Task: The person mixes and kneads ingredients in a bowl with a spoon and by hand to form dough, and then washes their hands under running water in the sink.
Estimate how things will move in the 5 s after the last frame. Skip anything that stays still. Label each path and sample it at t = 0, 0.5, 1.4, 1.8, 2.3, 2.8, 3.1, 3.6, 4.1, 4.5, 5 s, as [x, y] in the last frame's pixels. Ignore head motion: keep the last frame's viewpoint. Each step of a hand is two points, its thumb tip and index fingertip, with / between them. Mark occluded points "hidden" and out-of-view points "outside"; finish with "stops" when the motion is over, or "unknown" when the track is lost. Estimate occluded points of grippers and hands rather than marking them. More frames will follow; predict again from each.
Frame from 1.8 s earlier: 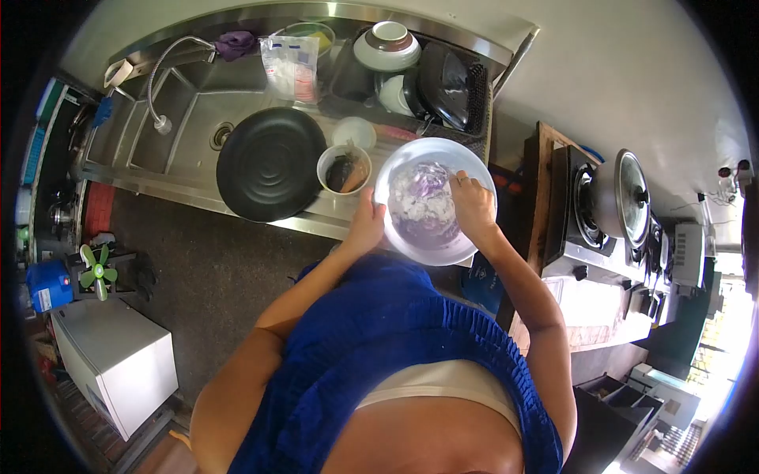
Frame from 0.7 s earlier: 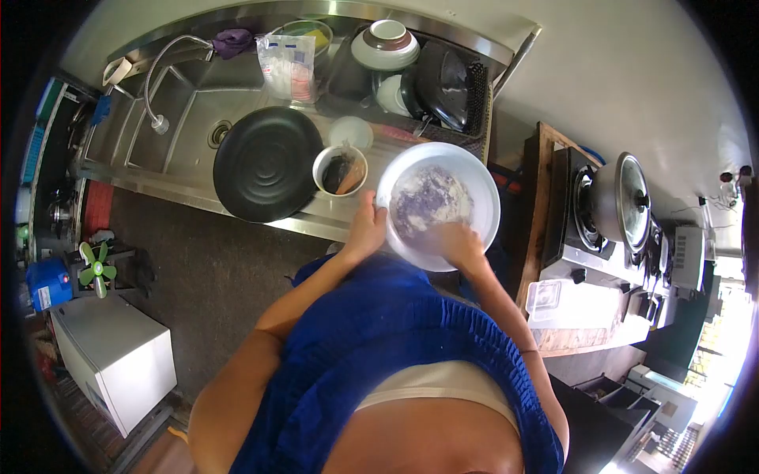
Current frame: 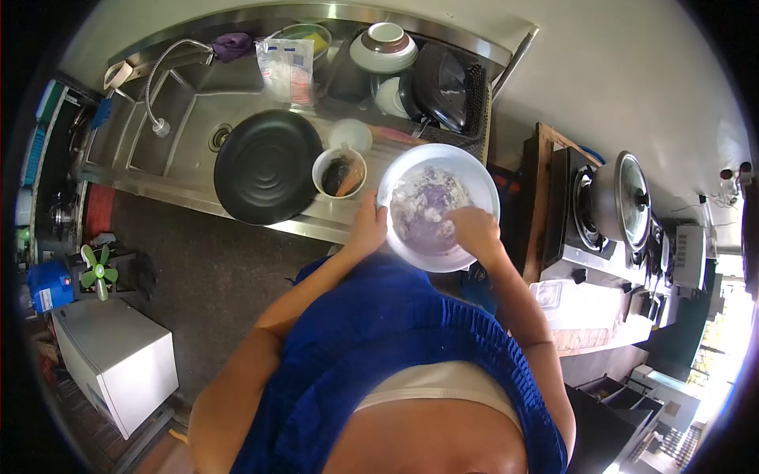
metal spoon: [444, 217] [457, 188] [429, 205] [445, 198] [462, 190] [465, 195] [467, 198] [449, 221] [461, 231] [456, 219] [448, 204]
right hand: [457, 219]/[446, 213] [472, 199]/[470, 193] [445, 214]/[434, 208] [445, 203]/[438, 186] [474, 200]/[467, 192] [447, 231]/[435, 221] [478, 205]/[476, 198] [459, 228]/[457, 223] [472, 241]/[473, 241] [433, 242]/[426, 238] [462, 216]/[453, 209]

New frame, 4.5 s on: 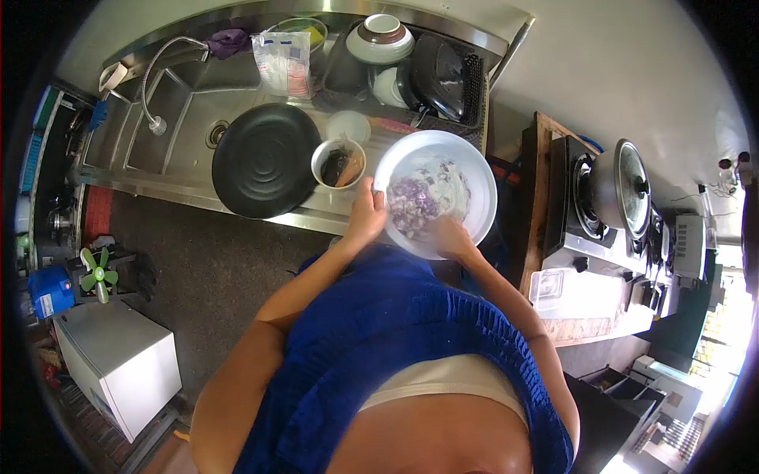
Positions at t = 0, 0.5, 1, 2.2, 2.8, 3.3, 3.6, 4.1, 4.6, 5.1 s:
metal spoon: [456, 208] [449, 193] [455, 177] [455, 196] [455, 208] [461, 200] [465, 196] [454, 232] [431, 192] [453, 174]
right hand: [434, 231]/[427, 227] [463, 204]/[454, 198] [473, 193]/[464, 178] [470, 213]/[459, 195] [466, 217]/[454, 198] [433, 224]/[425, 207] [476, 200]/[474, 201] [467, 231]/[468, 231] [440, 209]/[433, 201] [467, 192]/[457, 173]

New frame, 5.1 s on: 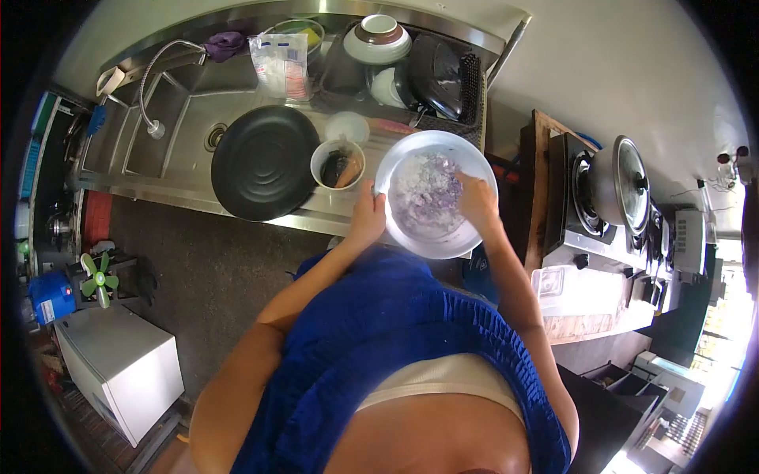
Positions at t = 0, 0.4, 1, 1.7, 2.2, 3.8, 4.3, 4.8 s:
metal spoon: [452, 173] [447, 190] [440, 218] [461, 213] [466, 215] [475, 236] stops
clear rectangular plastic container: [548, 282] [548, 282] [548, 282] [548, 282] [548, 282] [548, 289] [541, 236] [474, 191]
left hand: [383, 193]/[377, 182] [383, 190]/[377, 178] [384, 188]/[378, 177] [452, 207]/[458, 181] [459, 199]/[467, 186] [425, 169]/[436, 154] [393, 143]/[405, 130] [306, 138]/[310, 118]
right hand: [467, 191]/[456, 173] [451, 227]/[438, 213] [456, 225]/[446, 215] [469, 226]/[464, 216] [476, 229]/[472, 217] [551, 304]/[555, 301] [567, 247]/[565, 237] [508, 183]/[505, 177]

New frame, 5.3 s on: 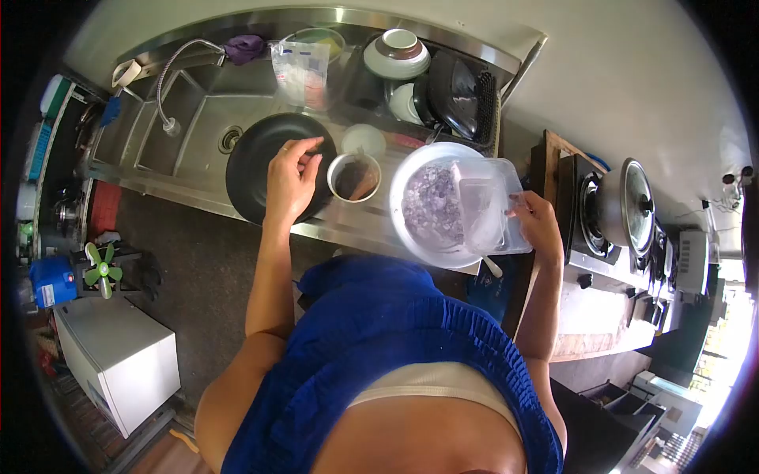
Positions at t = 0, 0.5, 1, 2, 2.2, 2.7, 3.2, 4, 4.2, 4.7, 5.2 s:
clear rectangular plastic container: [492, 206] [566, 282] [554, 310] stops
small clear sachet of dark seasoning: [355, 167] [355, 167] [387, 165] [450, 163] [451, 171] [448, 183] [454, 184] [453, 178] [453, 179] [454, 184] [450, 186]
left hand: [320, 154]/[321, 136] [345, 161]/[343, 155] [362, 158]/[356, 156] [458, 137]/[460, 142] [455, 153]/[454, 148] [446, 192]/[456, 162] [455, 202]/[454, 182] [453, 177]/[456, 171] [461, 177]/[465, 170] [469, 181]/[476, 175] [463, 179]/[469, 173]
right hand: [519, 206]/[513, 197] [569, 300]/[571, 294] [552, 322]/[549, 322] [479, 200]/[486, 181] [475, 200]/[476, 193] [480, 192]/[482, 191] [475, 190]/[477, 190] [477, 187]/[475, 181] [471, 189]/[474, 183] [469, 193]/[473, 189] [470, 195]/[474, 193]

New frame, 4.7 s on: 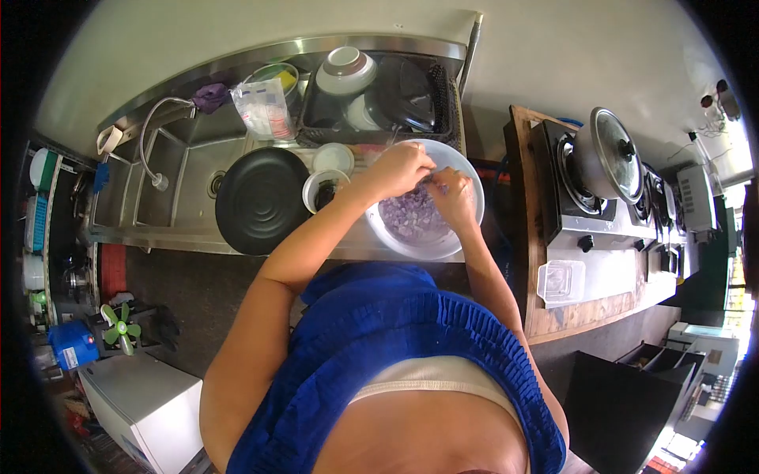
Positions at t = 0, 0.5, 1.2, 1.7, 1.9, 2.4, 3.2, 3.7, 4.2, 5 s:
metal spoon: [456, 232] [456, 232] [456, 232] [456, 232] [456, 232] [456, 232] [446, 221] [440, 214] [423, 194] [436, 195]
small clear sachet of dark seasoning: [426, 179] [424, 181] [425, 182] [424, 182] [419, 184] [424, 182] [387, 156] [245, 162] hidden hidden
left hand: [427, 168]/[432, 161] [421, 168]/[426, 161] [411, 179]/[413, 173] [405, 181]/[411, 175] [406, 180]/[413, 175] [405, 181]/[413, 175] [378, 151]/[379, 142] [230, 173]/[231, 168] [224, 156]/[204, 154] [380, 163]/[391, 159]
right hand: [433, 180]/[436, 176] [435, 183]/[439, 180] [432, 195]/[437, 166] [432, 193]/[436, 174] [427, 198]/[425, 179] [432, 198]/[439, 167] [456, 221]/[454, 215] [463, 214]/[455, 210] [452, 207]/[439, 195] [457, 209]/[448, 197]

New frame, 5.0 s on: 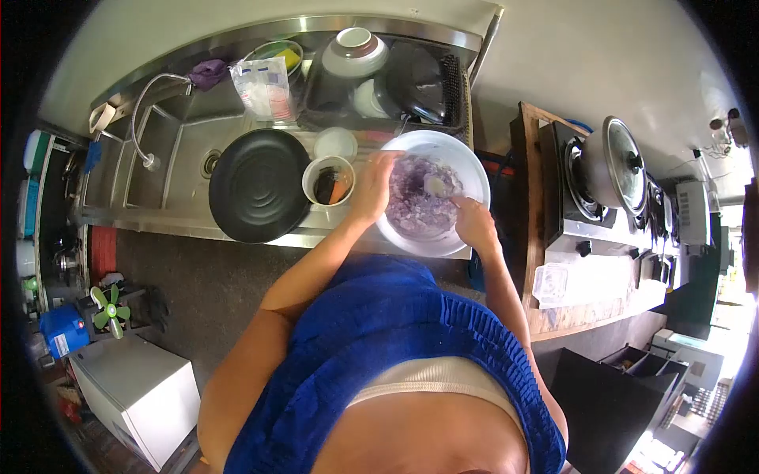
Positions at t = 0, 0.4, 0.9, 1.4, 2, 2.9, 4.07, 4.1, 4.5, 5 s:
metal spoon: [445, 193] [453, 207] [458, 218] [456, 222] [458, 219] [461, 216] [457, 199] [457, 200] [433, 194] [426, 223]
left hand: [390, 156]/[401, 152] [420, 185]/[423, 168] [445, 212]/[458, 193] [447, 211]/[451, 183] [449, 226]/[462, 194] [439, 221]/[456, 192] [410, 205]/[420, 195] [408, 202]/[417, 192] [399, 194]/[404, 191] [392, 190]/[404, 170]
right hand: [464, 208]/[454, 194] [458, 217]/[449, 204] [460, 220]/[454, 211] [463, 223]/[457, 214] [461, 215]/[457, 208] [468, 224]/[464, 215] [469, 220]/[463, 203] [469, 220]/[463, 203] [448, 213]/[438, 197] [436, 227]/[429, 220]

